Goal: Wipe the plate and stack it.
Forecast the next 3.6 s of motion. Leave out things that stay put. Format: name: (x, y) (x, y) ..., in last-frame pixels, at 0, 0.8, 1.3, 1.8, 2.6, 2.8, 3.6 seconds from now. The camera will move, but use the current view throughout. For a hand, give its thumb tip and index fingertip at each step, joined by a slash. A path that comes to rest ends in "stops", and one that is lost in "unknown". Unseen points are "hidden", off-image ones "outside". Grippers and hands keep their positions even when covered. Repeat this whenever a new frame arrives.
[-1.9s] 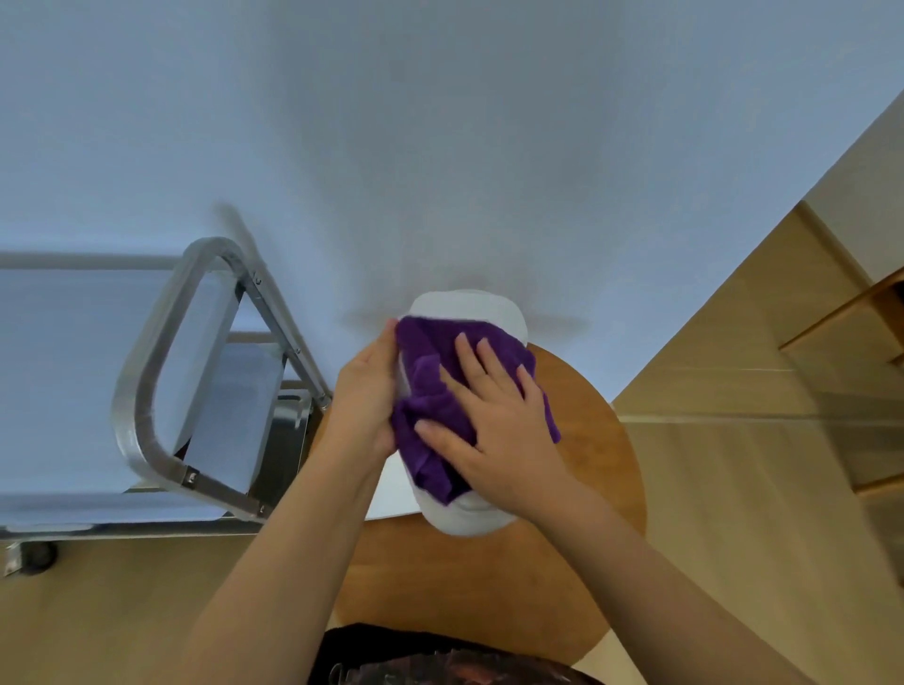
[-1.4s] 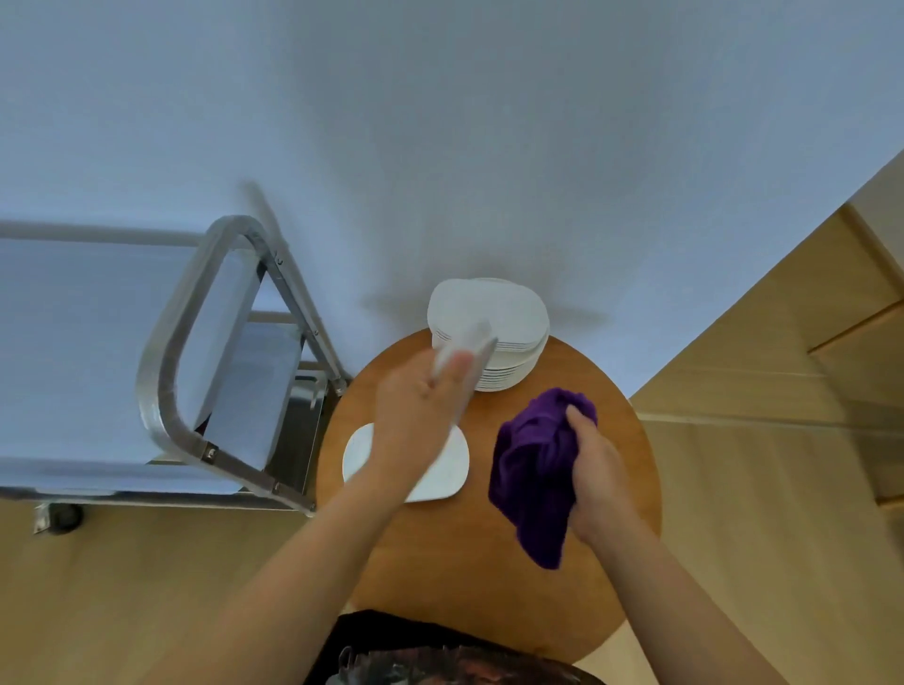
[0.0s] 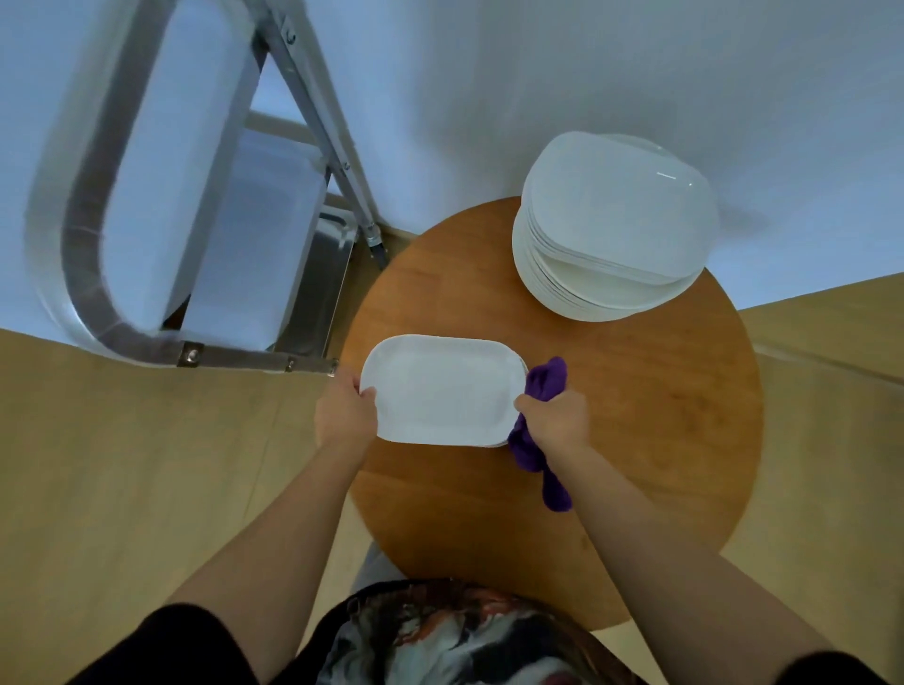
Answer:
purple cloth: (541, 424) (654, 302) (686, 321) (765, 384) (761, 469) (697, 482) (842, 597)
white rounded rectangular plate: (444, 390) (452, 407) stops
white rounded rectangular plate: (620, 205) (620, 205) (628, 201) (667, 294) (641, 486) (667, 508) (672, 531)
left hand: (367, 385)/(362, 386) (540, 205)/(512, 238) (530, 207)/(530, 224) (554, 282)/(568, 285) (592, 371)/(656, 384) (573, 358)/(652, 386) (616, 399)/(653, 366)
right hand: (519, 400)/(531, 402) (634, 287)/(652, 280) (679, 286)/(694, 281) (767, 336)/(786, 322) (676, 413)/(724, 341) (592, 466)/(602, 356) outside/(650, 543)

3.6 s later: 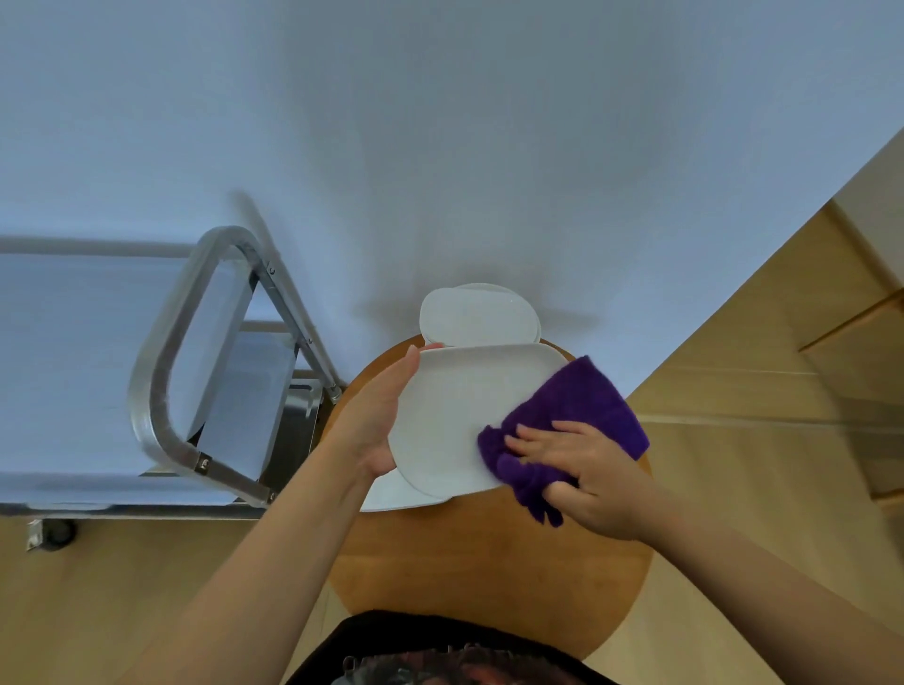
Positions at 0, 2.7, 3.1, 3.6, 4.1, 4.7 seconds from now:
purple cloth: (565, 428) (633, 435) (507, 365) (550, 355) (516, 372) (535, 409)
white rounded rectangular plate: (483, 419) (475, 406) (519, 401) (487, 374) (527, 385) (457, 369)
left hand: (425, 350)/(456, 351) (428, 337)/(411, 356) (447, 317)/(461, 363) (414, 289)/(417, 354) (417, 327)/(458, 354) (365, 307)/(384, 357)
right hand: (536, 479)/(492, 448) (646, 379)/(623, 383) (448, 394)/(457, 322) (517, 358)/(528, 317) (443, 356)/(460, 306) (524, 411)/(515, 398)

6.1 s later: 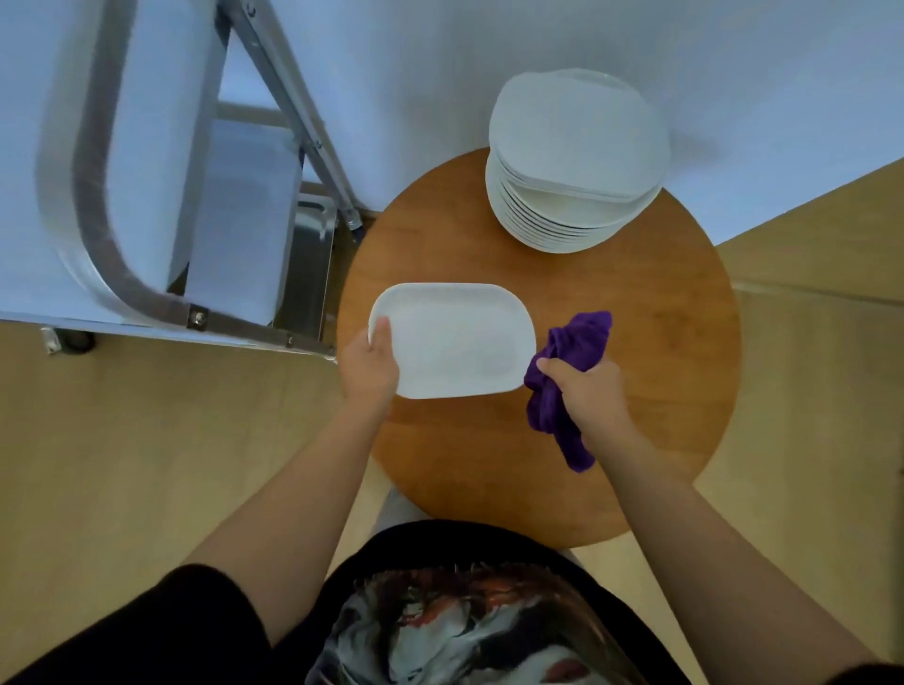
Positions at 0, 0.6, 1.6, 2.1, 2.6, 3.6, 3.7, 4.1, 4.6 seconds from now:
purple cloth: (566, 379) (542, 368) (628, 243) (652, 258) (660, 240) (771, 287) (824, 304) (692, 299) (658, 401)
white rounded rectangular plate: (452, 339) (444, 331) (408, 339) stops
white rounded rectangular plate: (579, 136) (579, 136) (579, 136) (586, 133) (587, 132) (607, 302) (613, 315) (634, 355) (691, 347)
left hand: (379, 313)/(397, 335) (373, 321)/(357, 327) (511, 137)/(485, 165) (505, 145)/(486, 164) (500, 156)/(505, 171) (525, 226)/(575, 237) (543, 244)/(592, 245) (544, 276)/(591, 256) (542, 261)/(589, 274)
right hand: (537, 355)/(553, 354) (514, 349)/(528, 349) (615, 193)/(608, 216) (653, 198)/(643, 219) (669, 172)/(654, 196) (741, 262)/(748, 233) (727, 261)/(778, 209) (583, 284)/(631, 187) (565, 483)/(508, 393)

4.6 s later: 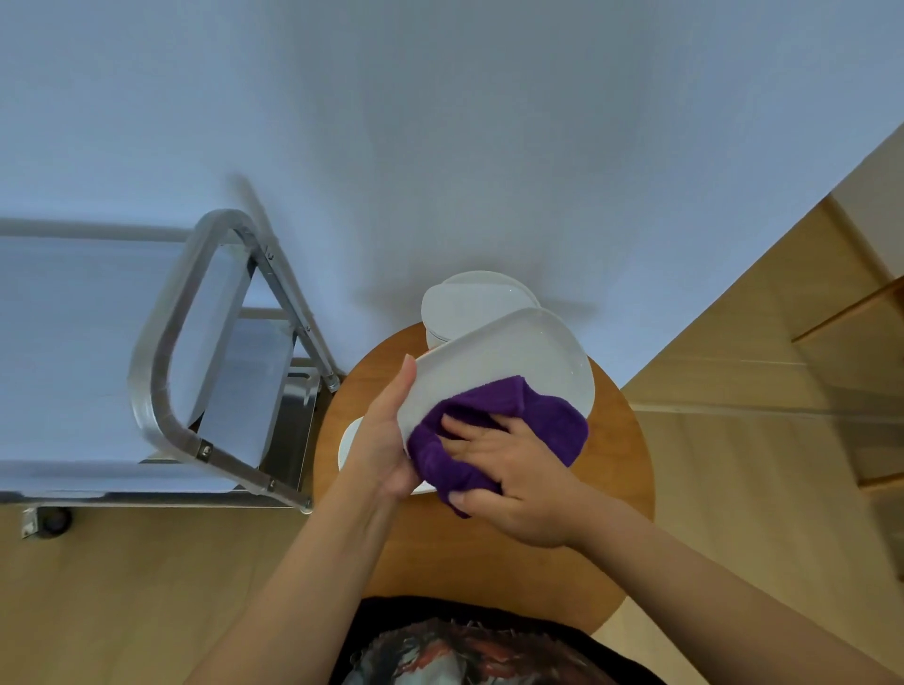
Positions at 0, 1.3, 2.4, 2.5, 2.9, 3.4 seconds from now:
purple cloth: (494, 431) (524, 360) (521, 421) (553, 406) (556, 388) (560, 387)
white rounded rectangular plate: (496, 394) (499, 424) (510, 341) (512, 339) (472, 356) (476, 312)
left hand: (417, 360)/(455, 371) (469, 336)/(498, 340) (472, 337)/(476, 324) (474, 331)/(478, 323) (434, 305)/(440, 307) (431, 300)/(429, 295)
right hand: (444, 483)/(414, 441) (484, 380)/(493, 316) (523, 354)/(550, 354) (537, 349)/(566, 335) (517, 356)/(546, 311) (552, 332)/(576, 322)

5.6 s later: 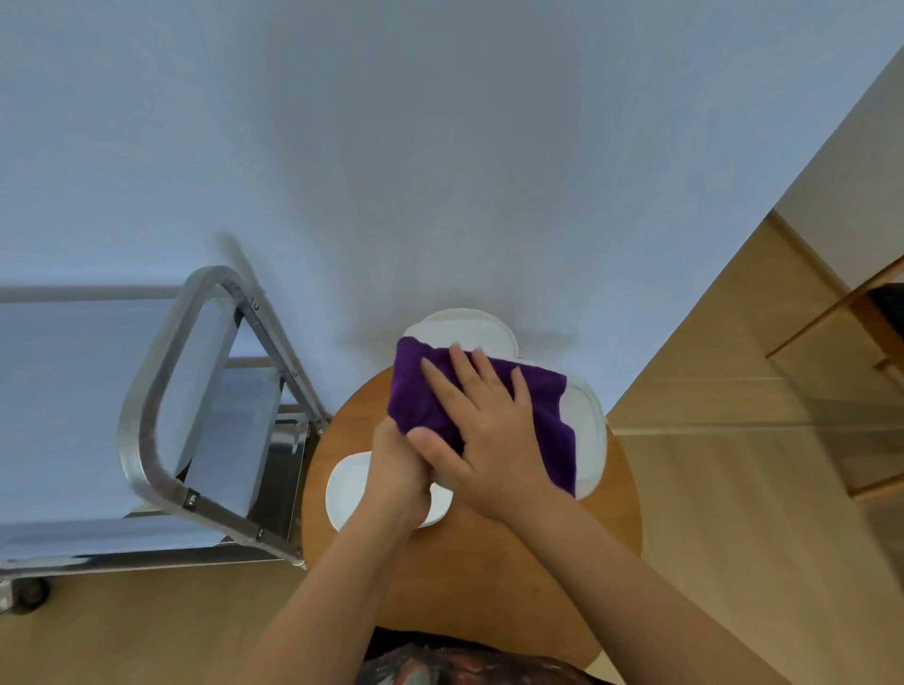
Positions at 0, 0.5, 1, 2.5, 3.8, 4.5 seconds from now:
purple cloth: hidden (536, 385) (476, 408) (478, 486) (459, 404) (502, 387)
white rounded rectangular plate: hidden (468, 384) (487, 392) (403, 501) (386, 497) (386, 497)

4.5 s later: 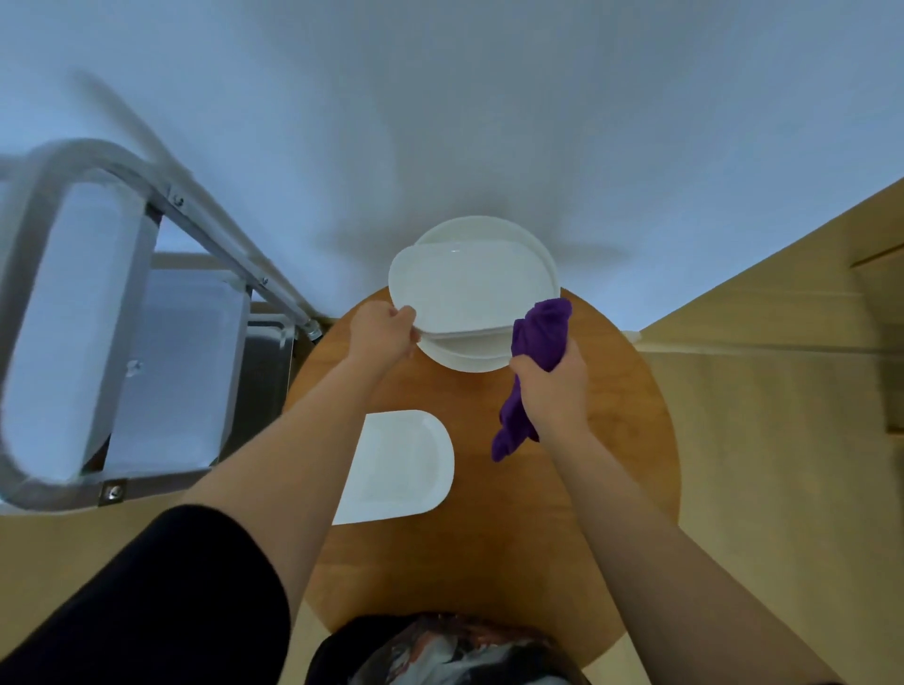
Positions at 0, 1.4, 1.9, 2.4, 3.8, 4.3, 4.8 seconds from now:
purple cloth: (533, 364) (674, 560) (624, 534) (498, 599) (576, 535) (496, 651) (516, 671)
white rounded rectangular plate: (470, 287) (468, 489) (482, 521) (522, 511) (463, 534) (524, 527) (460, 518)
left hand: (402, 314)/(411, 337) (338, 465)/(405, 447) (359, 546)/(450, 536) (286, 532)/(403, 438) (315, 535)/(414, 459) (417, 511)/(479, 497) (215, 540)/(486, 435)
right hand: (512, 358)/(533, 329) (661, 475)/(663, 494) (621, 438)/(663, 398) (311, 553)/(346, 420) (500, 548)/(499, 431) outside/(407, 513) (408, 652)/(475, 638)

